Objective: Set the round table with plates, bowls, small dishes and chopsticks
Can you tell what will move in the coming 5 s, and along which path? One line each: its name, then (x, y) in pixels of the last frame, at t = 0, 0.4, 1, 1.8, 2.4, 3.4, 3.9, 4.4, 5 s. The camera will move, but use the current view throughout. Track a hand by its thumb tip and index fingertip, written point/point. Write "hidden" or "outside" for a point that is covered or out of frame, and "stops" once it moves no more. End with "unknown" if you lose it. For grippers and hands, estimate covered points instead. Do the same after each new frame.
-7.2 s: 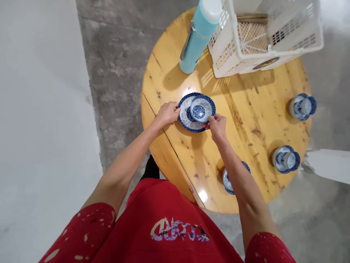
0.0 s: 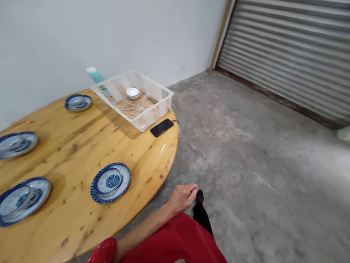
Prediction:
stack of small white dishes: (133, 93) (133, 93) (133, 93) (133, 93) (133, 95) (139, 106) (143, 108) (103, 92) (84, 142)
left hand: (195, 190)/(198, 193) (185, 168)/(187, 169) (161, 165)/(164, 166) (146, 151)/(148, 156) (143, 144)/(145, 149) (136, 105)/(136, 109) unknown

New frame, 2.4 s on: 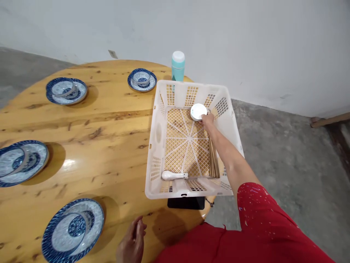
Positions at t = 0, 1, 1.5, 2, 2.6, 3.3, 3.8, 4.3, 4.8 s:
stack of small white dishes: (199, 112) (189, 145) (191, 149) (151, 132) (99, 151) (106, 135) (104, 135) (103, 139) (103, 139)
small white dish: hidden hidden hidden hidden hidden hidden hidden (87, 133) (98, 165)
left hand: (141, 223)/(142, 220) (185, 149)/(182, 149) unknown
right hand: (202, 116)/(203, 113) (195, 146)/(191, 143) (193, 153)/(191, 147) (158, 137)/(155, 129) (102, 153)/(105, 146) (111, 138)/(112, 134) (113, 134)/(118, 131) unknown

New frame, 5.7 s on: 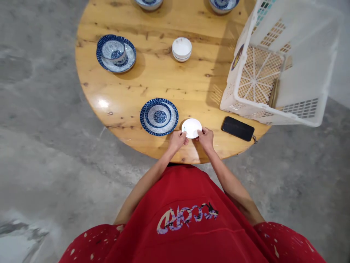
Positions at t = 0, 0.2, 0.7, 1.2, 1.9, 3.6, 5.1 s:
left hand: (186, 132)/(186, 139) (185, 133)/(186, 139) (181, 138)/(181, 144) (148, 176)/(150, 176) (115, 177)/(119, 176) (59, 65)/(68, 72) (96, 8)/(99, 17)
right hand: (198, 131)/(197, 133) (198, 131)/(196, 133) (196, 132)/(197, 132) (196, 134)/(194, 133) (193, 136)/(194, 136) (187, 153)/(187, 152) (179, 65)/(176, 67)

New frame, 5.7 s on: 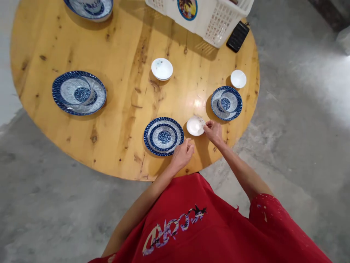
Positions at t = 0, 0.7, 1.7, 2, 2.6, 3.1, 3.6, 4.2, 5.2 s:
small white dish: (196, 126) (194, 128) (195, 128) (194, 129) (194, 127) (194, 129) (193, 132) stops
left hand: (193, 146)/(194, 140) (186, 158)/(186, 156) (156, 150)/(159, 154) (153, 149)/(155, 154) (151, 150)/(151, 154) (139, 155)/(144, 155) (136, 155)/(142, 155) (126, 155)/(133, 155) (123, 201)/(130, 194)
right hand: (205, 127)/(204, 127) (203, 129)/(203, 129) (201, 129)/(201, 129) (201, 129)/(201, 130) (203, 130)/(201, 130) (202, 132)/(200, 131) (201, 135)/(198, 134) (203, 138)/(202, 138) (195, 192)/(194, 187)

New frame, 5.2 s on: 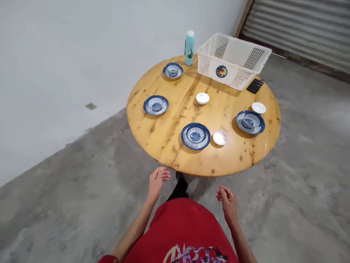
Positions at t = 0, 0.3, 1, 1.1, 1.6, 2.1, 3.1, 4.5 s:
left hand: (164, 167)/(166, 169) (158, 197)/(160, 196) (123, 190)/(128, 188) (110, 188)/(115, 186) (91, 166)/(97, 165) (104, 145)/(108, 147) (139, 98)/(140, 103) (166, 74)/(166, 77)
right hand: (221, 188)/(219, 188) (216, 203)/(214, 200) (193, 203)/(192, 201) (180, 195)/(180, 193) (145, 185)/(147, 183) (142, 154)/(144, 154) (154, 120)/(155, 124) (151, 121)/(152, 126)

